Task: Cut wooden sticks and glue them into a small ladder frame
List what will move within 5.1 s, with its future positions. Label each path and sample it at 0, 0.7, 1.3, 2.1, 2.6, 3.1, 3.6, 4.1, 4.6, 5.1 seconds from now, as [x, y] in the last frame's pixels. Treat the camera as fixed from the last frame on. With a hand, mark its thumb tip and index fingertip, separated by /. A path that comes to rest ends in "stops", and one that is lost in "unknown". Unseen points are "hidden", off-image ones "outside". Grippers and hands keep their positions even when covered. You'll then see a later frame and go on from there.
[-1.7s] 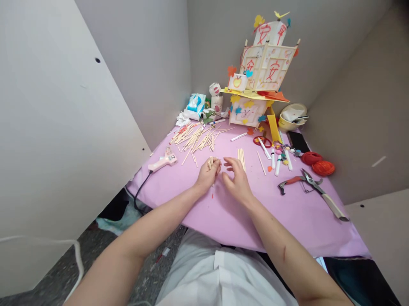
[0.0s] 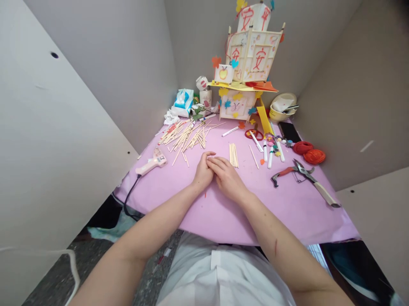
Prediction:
left hand: [217, 164]/[215, 156] [218, 159]/[220, 159] [220, 161]/[217, 151] [212, 166]/[217, 160] [212, 168]/[214, 165] [212, 168]/[214, 165] [214, 165]/[214, 164] [214, 166]/[213, 165] [214, 163]/[212, 162] [217, 165]/[215, 167]
right hand: [218, 172]/[205, 161] [218, 171]/[219, 166] [212, 168]/[208, 165] [211, 166]/[208, 169] [219, 162]/[215, 161] [216, 159]/[213, 160] [215, 160]/[216, 160] [216, 162]/[215, 166] stops

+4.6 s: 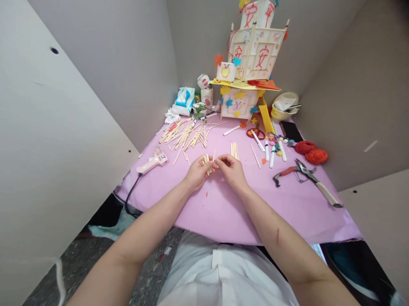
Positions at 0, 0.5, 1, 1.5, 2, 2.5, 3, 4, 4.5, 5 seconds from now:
bundle of short wooden sticks: [207, 163] [210, 162] [209, 161] [206, 160] [197, 158] [205, 160] [219, 157] [218, 160] stops
thin wooden stick: [213, 156] [217, 162] [217, 160] [209, 155] [201, 151] [208, 157] [224, 155] hidden hidden hidden
left hand: [216, 161]/[213, 161] [218, 164]/[217, 166] [217, 162]/[215, 163] [215, 161]/[213, 161] [204, 153]/[204, 152] [211, 156]/[211, 155] [225, 161]/[226, 159] [222, 165]/[225, 149] [222, 165]/[225, 150] [221, 166]/[227, 157]
right hand: [218, 161]/[217, 162] [219, 163]/[219, 164] [218, 160]/[218, 162] [215, 164]/[215, 166] [200, 185]/[200, 183] [196, 215]/[183, 213] [226, 156]/[221, 156] [225, 158]/[220, 157] [226, 158]/[222, 157] [222, 163]/[219, 163]

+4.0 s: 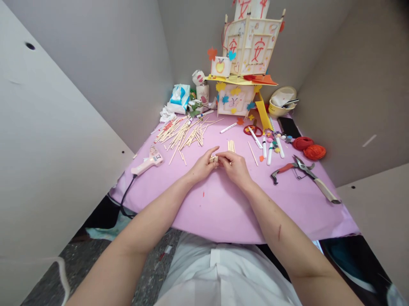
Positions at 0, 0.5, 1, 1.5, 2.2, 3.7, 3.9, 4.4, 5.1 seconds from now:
thin wooden stick: hidden hidden hidden [217, 158] [201, 149] stops
left hand: [218, 164]/[221, 147] [218, 164]/[221, 148] [217, 165]/[223, 156] [218, 163]/[221, 159] [215, 165]/[218, 151] [218, 165]/[218, 166] stops
right hand: [221, 157]/[215, 156] [221, 157]/[218, 156] [218, 162]/[215, 162] [235, 144]/[234, 143] [210, 159]/[207, 160] [215, 161]/[213, 161] stops

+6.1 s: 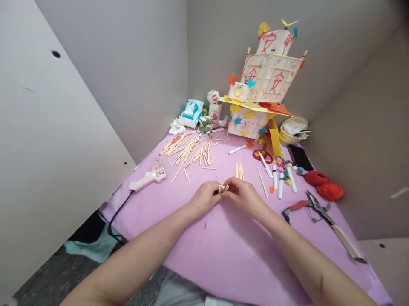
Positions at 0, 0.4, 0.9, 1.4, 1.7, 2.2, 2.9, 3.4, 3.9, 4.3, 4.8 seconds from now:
right hand: [225, 193]/[223, 190] [226, 165]/[222, 165] [212, 160]/[202, 161] [204, 153]/[202, 156] [200, 154]/[199, 158] [210, 143]/[205, 143] [200, 155]/[198, 158] [199, 153]/[197, 156] [197, 153]/[196, 156] [215, 145]/[215, 146] [236, 180]/[233, 182]

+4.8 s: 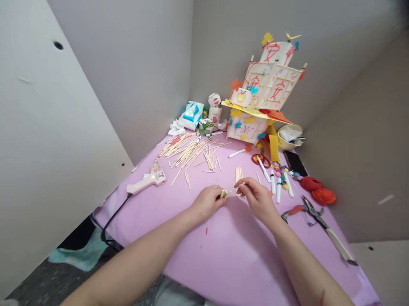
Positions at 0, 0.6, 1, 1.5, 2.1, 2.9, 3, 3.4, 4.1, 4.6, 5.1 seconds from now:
left hand: [227, 200]/[221, 203] [230, 199]/[229, 200] [231, 201]/[228, 200] [232, 201]/[229, 200] [230, 200]/[227, 203] [229, 199]/[225, 203] [229, 199]/[224, 203] [229, 200]/[222, 205] [230, 201]/[226, 205] [231, 202]/[228, 205] [231, 202]/[225, 208]
right hand: [241, 185]/[237, 187] [236, 192]/[229, 187] [234, 191]/[229, 193] [232, 194]/[229, 195] [228, 196]/[225, 193] [227, 196]/[226, 196] stops

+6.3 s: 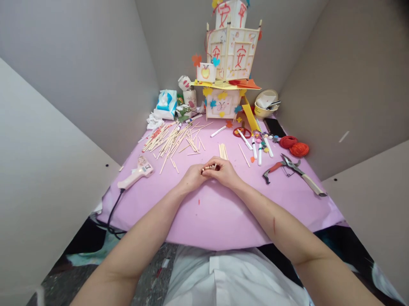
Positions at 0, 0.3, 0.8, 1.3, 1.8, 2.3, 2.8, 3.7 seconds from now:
left hand: [213, 175]/[212, 177] [214, 175]/[213, 176] [216, 175]/[215, 161] [215, 173]/[211, 151] [217, 174]/[217, 156] [217, 174]/[219, 158] [216, 171]/[218, 161] [208, 165]/[210, 158]
right hand: [204, 172]/[204, 169] [203, 171]/[204, 169] [207, 170]/[206, 169] [212, 172]/[209, 161] [214, 170]/[216, 170] [213, 169]/[216, 171] [215, 166]/[215, 163] [209, 178]/[212, 176]

